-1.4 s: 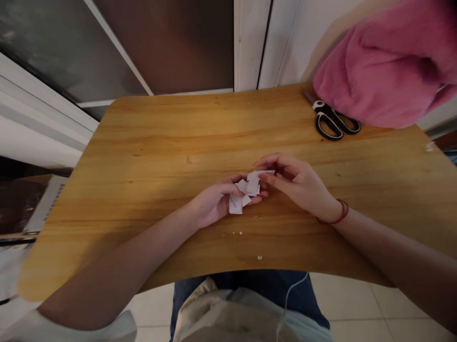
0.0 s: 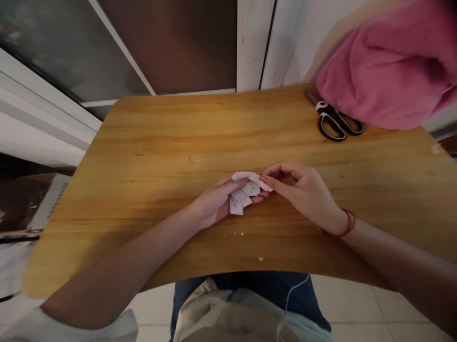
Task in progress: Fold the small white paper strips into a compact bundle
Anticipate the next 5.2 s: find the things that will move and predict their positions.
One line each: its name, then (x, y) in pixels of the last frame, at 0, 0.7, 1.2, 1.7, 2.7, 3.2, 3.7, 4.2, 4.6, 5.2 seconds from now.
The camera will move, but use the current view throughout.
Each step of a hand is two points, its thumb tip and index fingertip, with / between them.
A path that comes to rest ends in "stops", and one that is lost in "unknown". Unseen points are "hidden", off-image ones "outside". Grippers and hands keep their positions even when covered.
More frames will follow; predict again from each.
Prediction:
left hand: (249, 180)/(263, 180) (249, 180)/(261, 179) (260, 197)/(265, 191) (250, 180)/(259, 179) (244, 174)/(258, 176) (241, 173)/(257, 173) (246, 188)/(258, 176) (244, 185)/(255, 182) (246, 185)/(261, 181) (248, 187)/(256, 178)
right hand: (262, 178)/(262, 181) (259, 183)/(260, 186) (253, 182)/(254, 184) (250, 192)/(250, 177) (249, 205)/(248, 195) (251, 204)/(244, 203) (253, 202)/(246, 202) (261, 189)/(251, 193) (261, 186)/(249, 192) (249, 198)/(247, 181)

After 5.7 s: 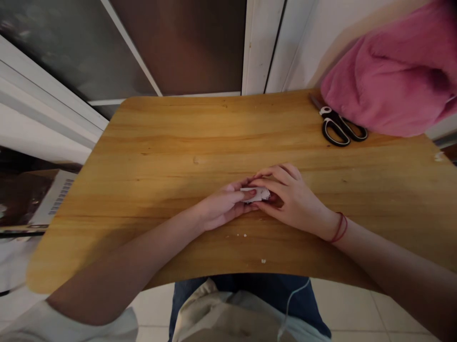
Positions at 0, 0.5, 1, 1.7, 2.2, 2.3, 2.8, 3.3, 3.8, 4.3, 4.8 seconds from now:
bunch of small white paper strips: (256, 194) (255, 196) (249, 181) (247, 181) (252, 189) (253, 189) (252, 184) (254, 186) (256, 180) (254, 173) (253, 181)
left hand: (259, 192)/(265, 180) (264, 197)/(268, 182) (253, 181)/(255, 169) (255, 182)/(253, 166) (259, 188)/(259, 175) (259, 187)/(259, 175) (248, 179)/(254, 172) (251, 185)/(257, 173) (247, 179)/(253, 170) (244, 176)/(248, 164) (244, 171)/(253, 169)
right hand: (254, 201)/(249, 185) (252, 202)/(247, 188) (259, 191)/(254, 167) (256, 194)/(251, 166) (258, 194)/(254, 180) (258, 194)/(254, 180) (264, 186)/(261, 174) (262, 190)/(257, 177) (269, 181)/(266, 169) (286, 162)/(282, 152) (261, 181)/(259, 169)

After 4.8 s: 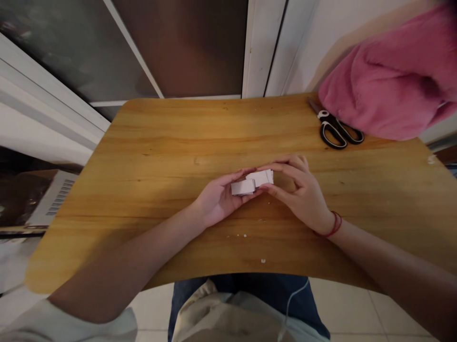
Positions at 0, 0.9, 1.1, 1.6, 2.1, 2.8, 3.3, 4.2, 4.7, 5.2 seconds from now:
bunch of small white paper strips: (253, 182) (253, 188) (254, 188) (259, 182) (261, 174) (257, 185) (255, 190) (252, 184) (255, 174) (251, 184)
left hand: (244, 172)/(253, 170) (252, 185)/(256, 171) (254, 190)/(257, 173) (250, 182)/(256, 172) (245, 178)/(249, 165) (247, 174)/(256, 171) (253, 185)/(258, 172) (248, 180)/(252, 171) (245, 179)/(248, 167) (245, 174)/(252, 171)
right hand: (261, 182)/(259, 170) (253, 193)/(253, 178) (253, 195)/(252, 178) (260, 188)/(261, 175) (271, 177)/(269, 166) (252, 191)/(253, 174) (250, 200)/(248, 179) (262, 187)/(258, 175) (274, 173)/(272, 162) (254, 191)/(253, 171)

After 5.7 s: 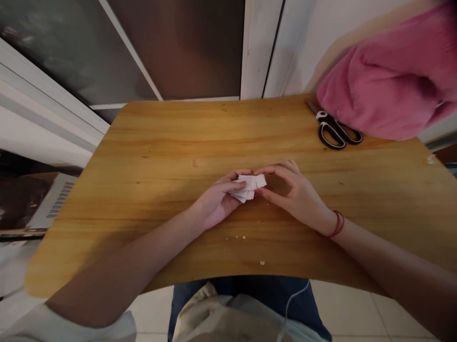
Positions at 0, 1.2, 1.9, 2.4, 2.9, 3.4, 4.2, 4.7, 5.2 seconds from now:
bunch of small white paper strips: (248, 186) (250, 189) (246, 188) (252, 190) (251, 186) (261, 187) (257, 183) (254, 187) (251, 188)
left hand: (248, 184)/(251, 173) (249, 182)/(253, 173) (252, 184)/(250, 171) (258, 192)/(258, 175) (251, 189)/(255, 178) (246, 193)/(265, 173) (241, 190)/(248, 175) (247, 194)/(253, 183) (249, 193)/(251, 190)
right hand: (257, 189)/(255, 175) (246, 202)/(250, 169) (247, 201)/(252, 160) (254, 196)/(245, 181) (264, 188)/(250, 186) (260, 191)/(253, 182) (261, 188)/(254, 180) (261, 191)/(250, 185) (258, 184)/(254, 188)

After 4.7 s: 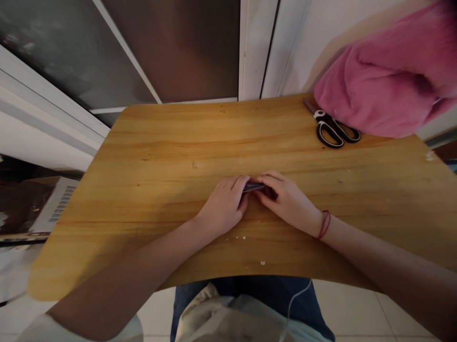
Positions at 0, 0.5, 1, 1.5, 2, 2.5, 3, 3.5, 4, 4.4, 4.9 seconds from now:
left hand: (247, 194)/(253, 183) (248, 193)/(250, 191) (248, 193)/(250, 192) (250, 192)/(250, 192) (248, 190)/(248, 189) (246, 188)/(247, 189) (247, 188)/(244, 190) (249, 181)/(242, 186) (250, 188)/(255, 179) (245, 183)/(255, 178) (245, 182)/(252, 175)
right hand: (260, 191)/(249, 186) (257, 184)/(253, 189) (251, 185)/(255, 188) (253, 183)/(253, 184) (261, 188)/(251, 181) (262, 187)/(252, 180) (260, 187)/(253, 180) (258, 191)/(257, 176) (255, 193)/(254, 179) (257, 190)/(259, 178) (267, 182)/(264, 170)

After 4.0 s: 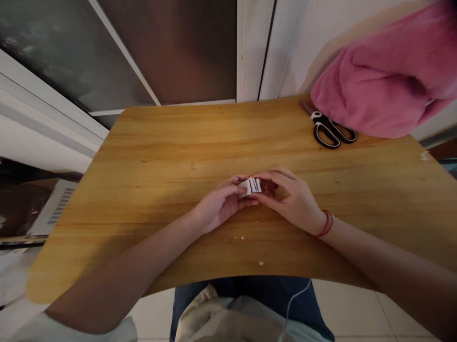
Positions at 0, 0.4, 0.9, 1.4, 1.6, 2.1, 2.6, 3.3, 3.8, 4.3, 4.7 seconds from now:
left hand: (247, 189)/(252, 180) (243, 184)/(253, 179) (242, 182)/(250, 176) (241, 176)/(251, 178) (248, 182)/(253, 178) (247, 186)/(252, 177) (247, 186)/(251, 176) (247, 186)/(250, 176) (246, 185)/(249, 176) (248, 187)/(251, 177) (250, 187)/(253, 178)
right hand: (252, 194)/(251, 180) (254, 191)/(256, 179) (263, 183)/(261, 171) (258, 184)/(258, 171) (247, 193)/(248, 177) (247, 198)/(246, 180) (255, 192)/(248, 174) (255, 193)/(248, 173) (259, 186)/(257, 173) (256, 190)/(246, 176) (251, 197)/(244, 178)

